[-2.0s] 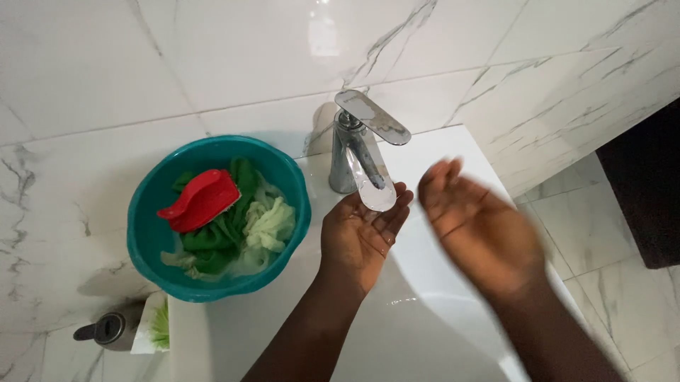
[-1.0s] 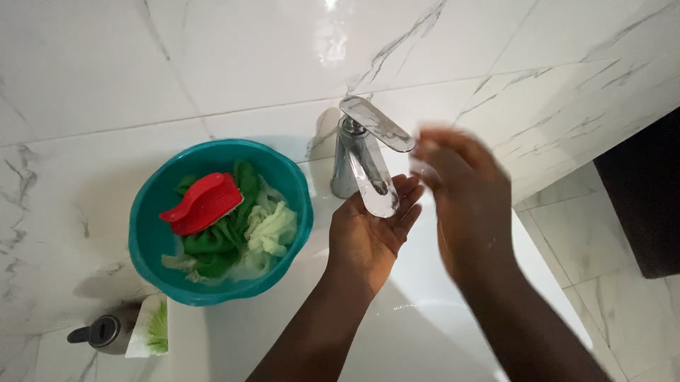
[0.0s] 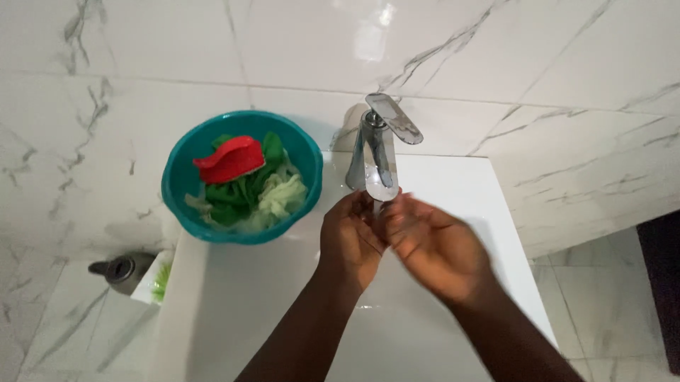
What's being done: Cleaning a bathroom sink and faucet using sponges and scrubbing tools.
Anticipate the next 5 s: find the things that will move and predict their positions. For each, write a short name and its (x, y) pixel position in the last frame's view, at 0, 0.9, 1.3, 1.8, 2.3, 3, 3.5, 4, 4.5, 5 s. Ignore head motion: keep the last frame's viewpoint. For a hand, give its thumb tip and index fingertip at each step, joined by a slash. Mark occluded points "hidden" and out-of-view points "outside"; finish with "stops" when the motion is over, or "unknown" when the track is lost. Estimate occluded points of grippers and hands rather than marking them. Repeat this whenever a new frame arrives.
left hand: (356, 195)/(384, 190) (372, 177)/(398, 178) (360, 186)/(388, 186) (359, 188)/(388, 195) (364, 191)/(389, 186) (357, 197)/(389, 197) (357, 191)/(369, 199) (358, 195)/(380, 193) (362, 212)/(373, 212) (350, 213)/(354, 204)
right hand: (417, 201)/(410, 196) (458, 160)/(446, 156) (397, 208)/(370, 195) (428, 216)/(410, 210) (437, 177)/(404, 168) (393, 216)/(393, 203) (484, 111)/(444, 102) (445, 187)/(435, 188) (393, 219)/(372, 212) (333, 238)/(344, 201)

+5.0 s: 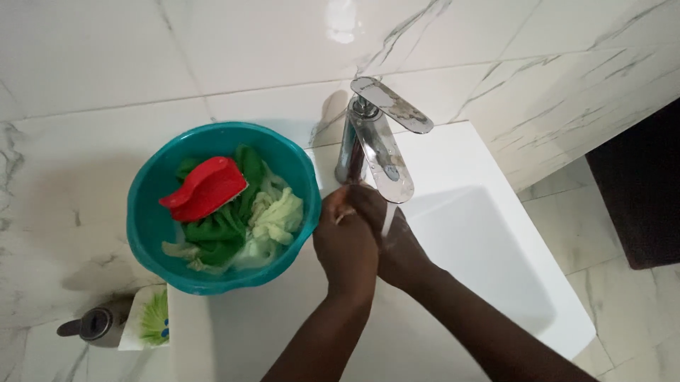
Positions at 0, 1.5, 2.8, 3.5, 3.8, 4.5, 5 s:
left hand: (351, 207)/(351, 194) (366, 258)/(368, 243) (359, 215)/(357, 218) (362, 215)/(382, 215) (400, 226)/(405, 225) (435, 168)/(431, 138) (415, 130)/(418, 102)
right hand: (339, 239)/(342, 196) (402, 171)/(413, 155) (370, 217)/(379, 200) (466, 153)/(457, 157) (495, 202)/(495, 206) (381, 204)/(351, 195) (377, 211)/(359, 202)

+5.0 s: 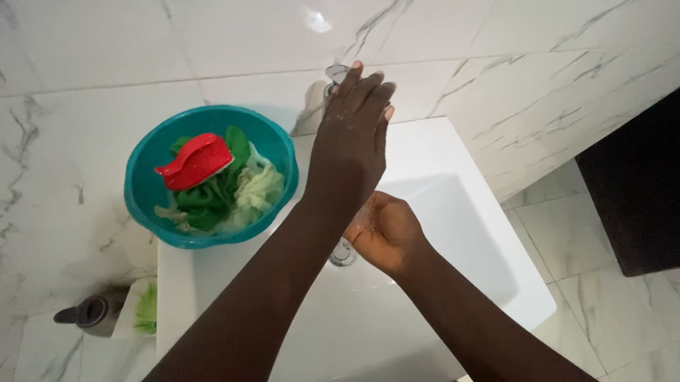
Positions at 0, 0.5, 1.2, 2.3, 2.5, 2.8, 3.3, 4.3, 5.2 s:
chrome faucet lever handle: (360, 89) (364, 93) (356, 85) (356, 85) (347, 95) (352, 89) (351, 84) (362, 84) (362, 84)
left hand: (389, 113)/(392, 89) (391, 128)/(398, 99) (332, 280)/(335, 256) (347, 243)/(341, 244) (346, 240)/(342, 239) (344, 242)/(342, 238) (337, 259)/(338, 249) (337, 168)/(369, 167) (380, 191)/(406, 191)
right hand: (364, 196)/(348, 188) (374, 187)/(352, 180) (401, 304)/(384, 301) (396, 120)/(374, 121) (382, 109)/(369, 110) (389, 107)/(381, 98) (390, 100)/(382, 93) (371, 170)/(367, 172) (489, 239)/(480, 233)

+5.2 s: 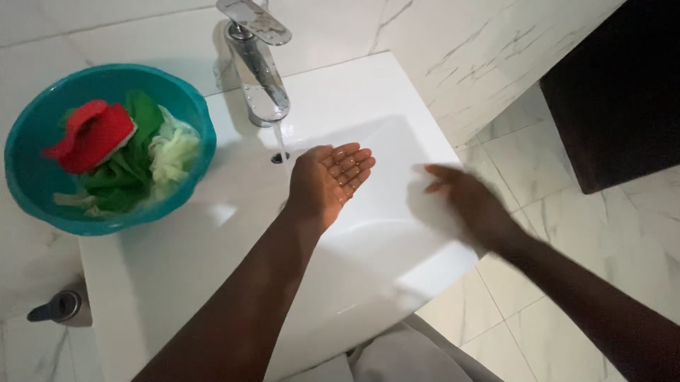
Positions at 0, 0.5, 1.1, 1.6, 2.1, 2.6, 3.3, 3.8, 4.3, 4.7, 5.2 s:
left hand: (328, 150)/(357, 147) (311, 146)/(330, 138) (267, 129)/(288, 112) (395, 175)/(397, 178) (276, 201)/(286, 219) (251, 228)/(252, 216) (272, 280)/(276, 252) (283, 226)/(279, 231) (280, 191)/(277, 191) (255, 212)/(257, 206) (281, 160)/(292, 169)
right hand: (443, 189)/(436, 184) (420, 185)/(428, 136) (383, 253)/(379, 240) (365, 149)/(356, 146) (319, 118)/(297, 108) (264, 145)/(249, 152) (325, 111)/(300, 100) (310, 120)/(291, 116) (298, 127)/(275, 126) (305, 120)/(279, 117) (272, 139)/(254, 143)

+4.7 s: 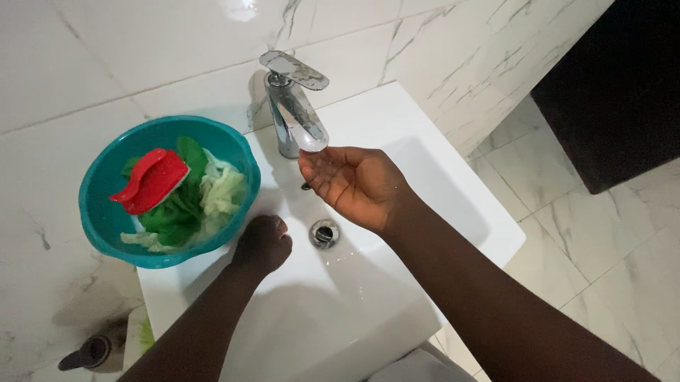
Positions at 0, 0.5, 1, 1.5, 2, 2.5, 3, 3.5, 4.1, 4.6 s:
left hand: (282, 238)/(282, 233) (302, 187)/(312, 194) (311, 205)/(303, 214) (276, 257)/(277, 252) (270, 321)/(267, 285) (283, 349)/(288, 341) (273, 298)/(273, 290) (307, 348)/(307, 321) outside/(272, 331) (369, 305)/(359, 281)
right hand: (333, 148)/(308, 148) (304, 168)/(287, 173) (332, 149)/(305, 151) (274, 246)/(263, 263) (352, 135)/(328, 132) (346, 145)/(323, 145) (261, 283)/(245, 284) (336, 139)/(307, 134) (297, 257)/(287, 283) (306, 182)/(291, 172)

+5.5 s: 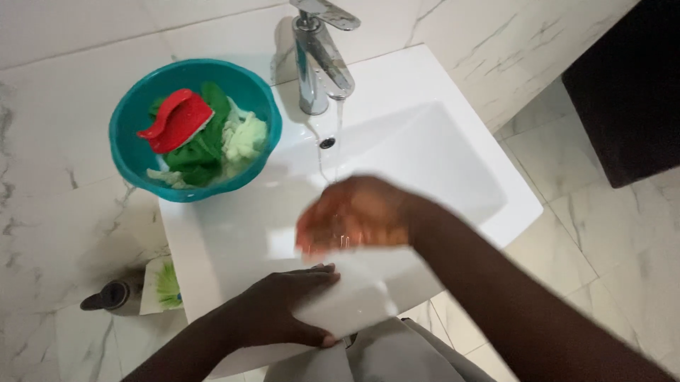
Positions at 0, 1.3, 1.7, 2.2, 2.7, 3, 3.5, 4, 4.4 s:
teal plastic basin with cloths and red brush: (195, 129) (195, 129) (195, 129) (195, 129) (195, 129) (178, 144) (305, 213) (424, 112) (416, 62)
left hand: (326, 340)/(330, 276) (314, 260)/(314, 251) (392, 250)/(395, 248) (442, 294)/(420, 234) (313, 257)/(300, 266) (219, 182)/(228, 189) (282, 249)/(295, 253) (360, 159)/(364, 178) (352, 114)/(365, 117)
right hand: (317, 204)/(301, 227) (343, 89)/(316, 90) (369, 215)/(367, 239) (454, 223)/(453, 216) (366, 232)/(363, 232) (322, 139)/(317, 135) (350, 167)/(354, 182) (473, 122)/(476, 131) (467, 93)/(435, 108)

